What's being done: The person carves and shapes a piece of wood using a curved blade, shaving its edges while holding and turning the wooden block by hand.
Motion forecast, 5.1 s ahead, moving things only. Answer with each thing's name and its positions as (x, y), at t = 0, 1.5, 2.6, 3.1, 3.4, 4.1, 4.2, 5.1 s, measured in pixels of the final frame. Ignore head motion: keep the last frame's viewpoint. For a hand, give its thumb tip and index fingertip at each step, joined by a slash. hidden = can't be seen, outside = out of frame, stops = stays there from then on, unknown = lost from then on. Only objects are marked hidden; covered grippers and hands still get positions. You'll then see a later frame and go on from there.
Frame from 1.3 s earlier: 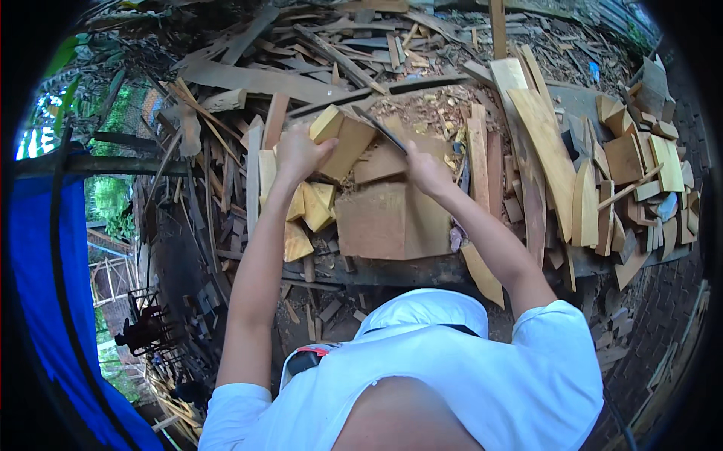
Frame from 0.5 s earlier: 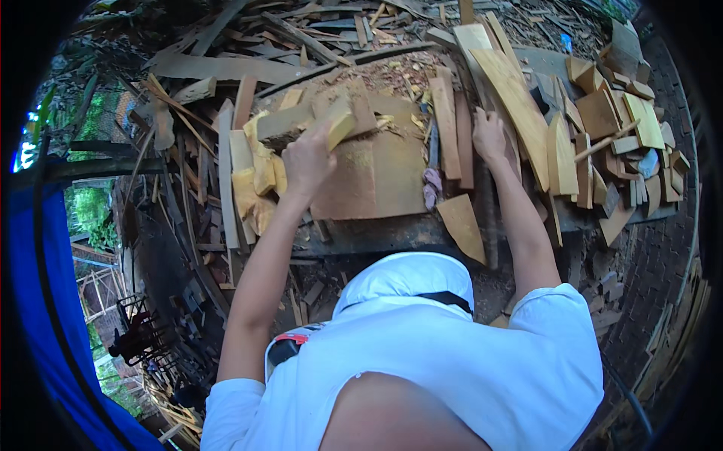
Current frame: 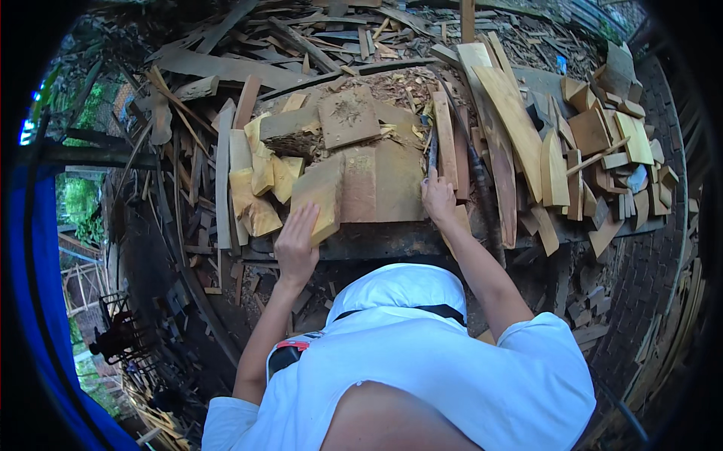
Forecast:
yellow wooden block: (317, 197) (306, 195) (301, 196) (295, 199) (300, 202) (335, 195) (340, 196) (345, 201)
flat metal file with cloth-wrapped handle: (433, 152) (274, 180) (263, 185) (266, 173) (288, 164) (379, 164) (373, 167) (386, 186)
left hand: (308, 234)/(314, 204) (303, 215)/(299, 196) (298, 217)/(293, 197) (290, 216)/(287, 202) (297, 223)/(291, 201) (353, 230)/(357, 205) (358, 237)/(362, 205) (319, 201)/(300, 177)
right hand: (424, 187)/(431, 174) (335, 205)/(315, 185) (316, 212)/(296, 192) (305, 196)/(289, 178) (327, 186)/(316, 170) (392, 192)/(392, 186) (390, 198)/(390, 192) (381, 220)/(395, 217)

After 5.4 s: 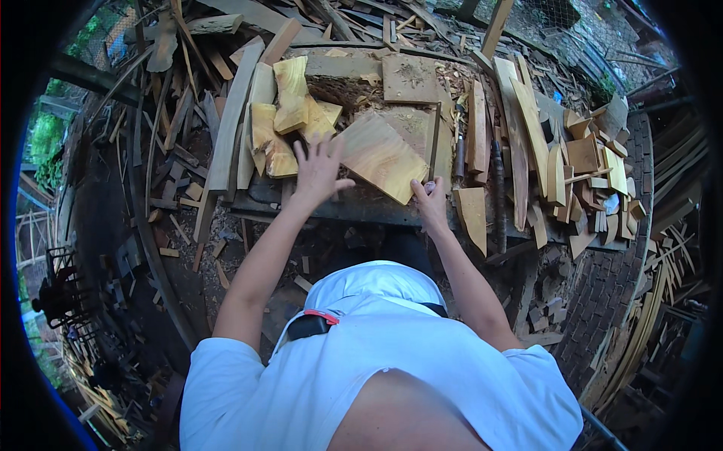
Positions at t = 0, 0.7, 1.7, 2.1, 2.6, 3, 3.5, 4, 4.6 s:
yellow wooden block: (381, 157) (371, 159) (368, 162) (367, 165) (359, 136) (360, 157) (380, 144) (381, 150) (386, 144)
flat metal file with cloth-wrapped handle: (435, 149) (439, 119) (413, 151) (415, 155) (467, 148) (459, 157) stops
left hand: (349, 178)/(340, 137) (372, 176)/(395, 153) (375, 171)/(380, 166) (372, 176)/(382, 166) (354, 158)/(355, 146) (341, 135)/(344, 129) (221, 402)/(247, 387) outside outside
right hand: (414, 180)/(426, 182) (419, 151)/(424, 157) (420, 200)/(423, 199) (418, 200)/(421, 197) (457, 171)/(470, 168) (416, 166)/(403, 163) (428, 164)/(430, 148) (370, 153)/(363, 146) (357, 187)/(348, 188)

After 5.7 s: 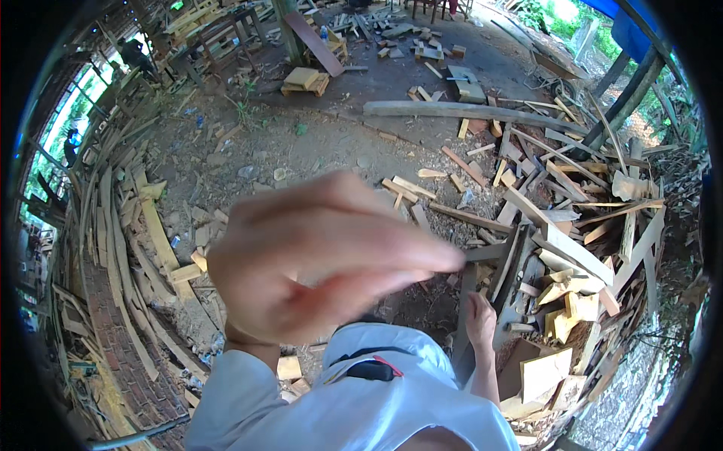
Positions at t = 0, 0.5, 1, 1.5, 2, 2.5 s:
left hand: (398, 302)/(402, 302) (369, 273)/(382, 261) (361, 244)/(372, 229) (387, 251)/(401, 238) (427, 275)/(447, 264) (485, 324)/(502, 321)
right hand: (472, 300)/(471, 294) (434, 280)/(432, 275) (445, 310)/(444, 306) (469, 329)/(470, 326) (497, 377)/(525, 379) (504, 377)/(535, 370)

